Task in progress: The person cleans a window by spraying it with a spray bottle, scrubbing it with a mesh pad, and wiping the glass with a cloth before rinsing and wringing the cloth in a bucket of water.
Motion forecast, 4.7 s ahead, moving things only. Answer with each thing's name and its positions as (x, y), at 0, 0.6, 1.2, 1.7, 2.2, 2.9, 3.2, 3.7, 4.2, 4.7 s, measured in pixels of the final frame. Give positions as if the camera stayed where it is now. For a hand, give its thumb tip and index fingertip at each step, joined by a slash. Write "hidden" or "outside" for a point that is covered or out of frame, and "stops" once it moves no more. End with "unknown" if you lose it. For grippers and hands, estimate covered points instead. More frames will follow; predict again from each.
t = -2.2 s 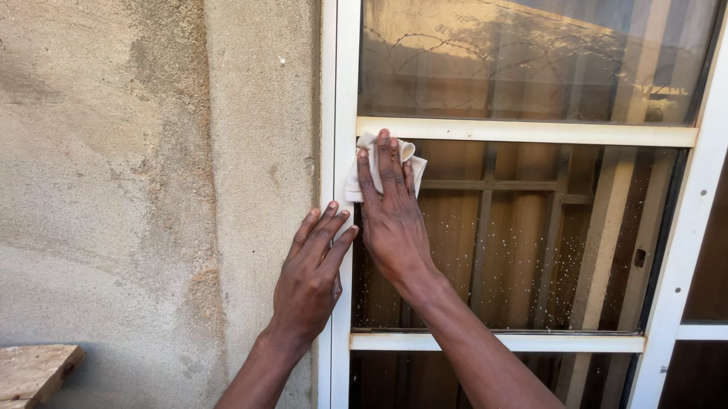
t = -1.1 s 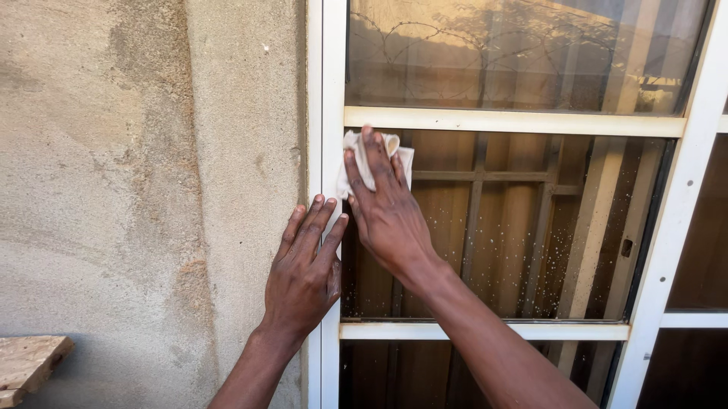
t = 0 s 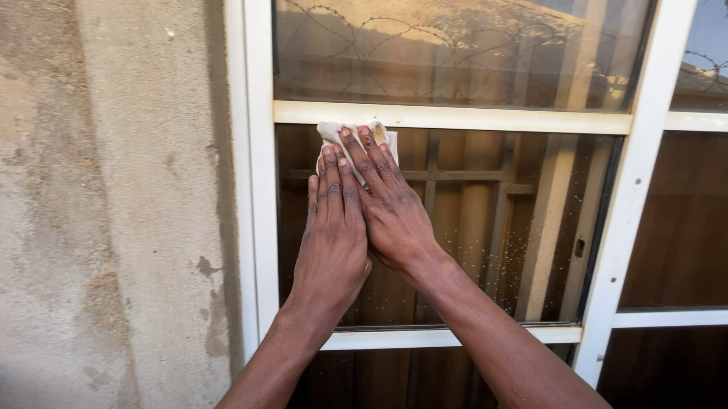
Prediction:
white cleaning cloth: (357, 151) (454, 151) (569, 153) (591, 154) (590, 174) (565, 268) (556, 294) (555, 299) (552, 195) (534, 231)
left hand: (346, 223)/(339, 162) (444, 216)/(440, 158) (552, 220)/(556, 164) (577, 221)/(587, 163) (564, 242)/(583, 190) (540, 329)/(560, 280) (544, 363)/(551, 307) (545, 362)/(538, 316) (530, 251)/(540, 211) (510, 292)/(519, 252)
right hand: (351, 195)/(333, 148) (453, 195)/(442, 148) (544, 200)/(559, 151) (575, 199)/(589, 153) (588, 222)/(587, 182) (569, 310)/(565, 271) (561, 338)/(559, 298) (556, 351)/(557, 310) (547, 250)/(546, 207) (544, 271)/(532, 235)

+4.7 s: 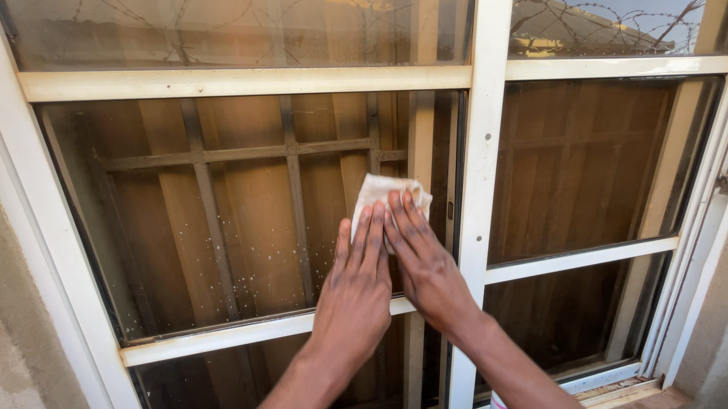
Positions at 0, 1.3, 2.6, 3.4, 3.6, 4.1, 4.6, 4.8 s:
white cleaning cloth: (391, 203) (316, 236) (95, 240) (203, 239) (251, 231) (383, 219) (428, 251) (417, 269)
left hand: (368, 276)/(377, 229) (305, 317)/(299, 262) (92, 344)/(84, 287) (210, 335)/(199, 280) (256, 325)/(247, 275) (373, 298)/(375, 251) (417, 322)/(418, 274) (402, 340)/(404, 292)
right hand: (408, 246)/(388, 209) (319, 292)/(306, 245) (109, 308)/(59, 250) (223, 299)/(187, 250) (271, 292)/(240, 242) (390, 278)/(378, 230) (435, 304)/(423, 258) (417, 320)/(410, 277)

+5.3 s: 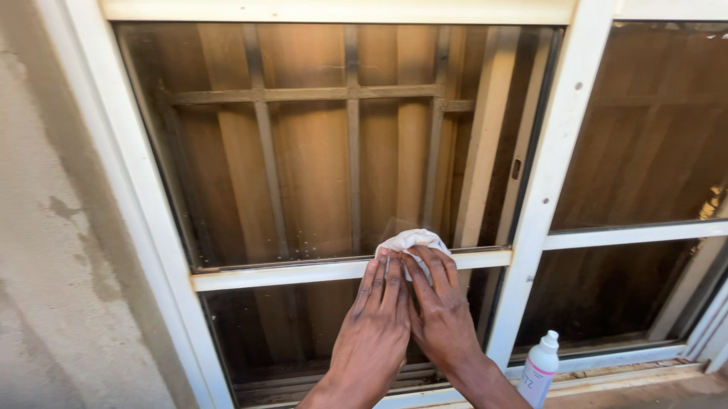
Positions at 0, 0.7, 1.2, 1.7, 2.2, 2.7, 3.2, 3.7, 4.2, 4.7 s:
white cleaning cloth: (413, 248) (213, 259) (217, 267) (332, 261) (467, 249) (501, 223) (517, 140) (422, 40) (202, 35) (109, 86)
left hand: (394, 324)/(392, 276) (209, 352)/(199, 286) (211, 357)/(206, 291) (318, 337)/(320, 288) (452, 320)/(454, 277) (478, 299)/(488, 244) (482, 226)/(495, 163) (385, 149)/(385, 66) (186, 156)/(163, 68) (96, 210)/(82, 141)
right hand: (405, 293)/(407, 255) (215, 321)/(197, 270) (218, 328)/(201, 279) (334, 305)/(325, 272) (464, 285)/(457, 256) (493, 272)/(496, 232) (507, 195)/(508, 143) (397, 122)/(392, 44) (201, 136)/(162, 38) (101, 192)/(56, 102)

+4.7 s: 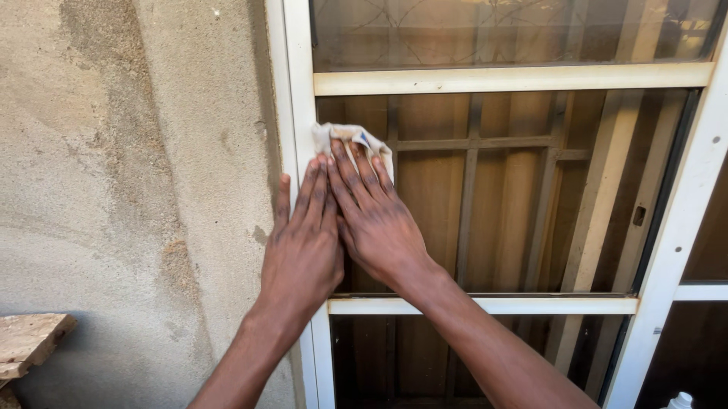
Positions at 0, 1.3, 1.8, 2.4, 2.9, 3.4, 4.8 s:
white cleaning cloth: (353, 149) (546, 275) (637, 278) (612, 250) (498, 253) (370, 267) (413, 280)
left hand: (327, 231)/(325, 184) (519, 340)/(516, 294) (605, 346)/(604, 300) (538, 339)/(517, 282) (461, 328)/(442, 273) (395, 328)/(364, 282) (412, 346)/(394, 299)
right hand: (335, 218)/(329, 160) (524, 333)/(532, 280) (614, 333)/(625, 284) (553, 285)/(583, 239) (460, 298)/(470, 250) (374, 322)/(351, 280) (401, 328)/(396, 289)

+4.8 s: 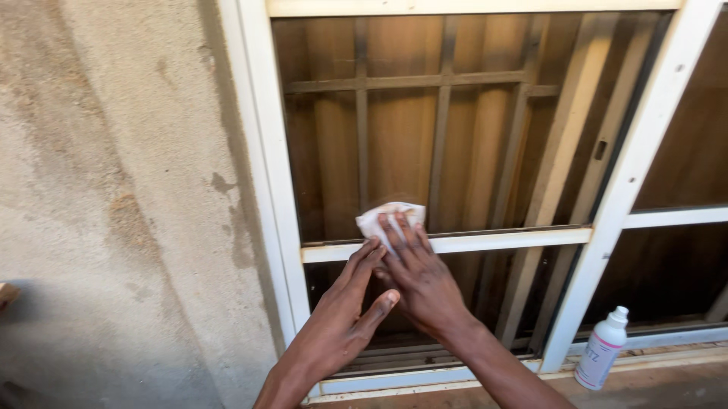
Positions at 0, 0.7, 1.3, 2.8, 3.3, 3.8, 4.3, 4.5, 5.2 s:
white cleaning cloth: (392, 225) (624, 140) (608, 186) (477, 42) (314, 40) (299, 136) (315, 245) (355, 241) (556, 395)
left hand: (397, 289)/(373, 245) (563, 229)/(540, 169) (603, 217)/(588, 170) (470, 171)/(429, 115) (346, 200)/(304, 151) (277, 261)/(261, 215) (302, 301)/(295, 256) (316, 308)/(303, 266) (524, 379)/(507, 351)
right hand: (381, 273)/(374, 235) (587, 169)/(602, 135) (585, 222)/(588, 186) (459, 105)/(449, 53) (323, 102)/(292, 60) (320, 191)/(276, 160) (330, 292)/(306, 260) (373, 269)/(351, 249) (598, 391)/(575, 363)

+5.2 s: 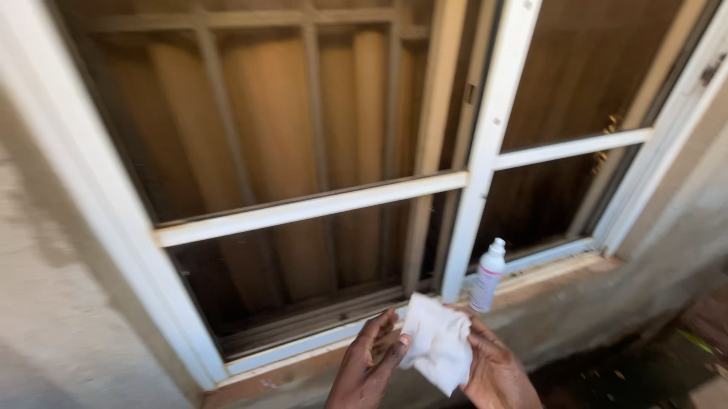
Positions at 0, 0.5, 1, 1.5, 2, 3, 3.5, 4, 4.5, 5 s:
white cleaning cloth: (437, 342) (492, 408) outside outside outside outside (605, 394) (602, 399) (590, 398) (581, 407)
left hand: (405, 336)/(394, 311) (473, 387)/(478, 389) outside outside (675, 408)/outside (626, 381)/(625, 380) (615, 388)/(614, 388) (598, 397)/(588, 390) (586, 400)/(588, 408) (586, 403)/(581, 408)
right hand: (470, 329)/(454, 308) (525, 393)/(492, 386) outside outside outside outside (609, 406)/(607, 389) (610, 401)/(605, 401) (599, 391)/(596, 399) outside

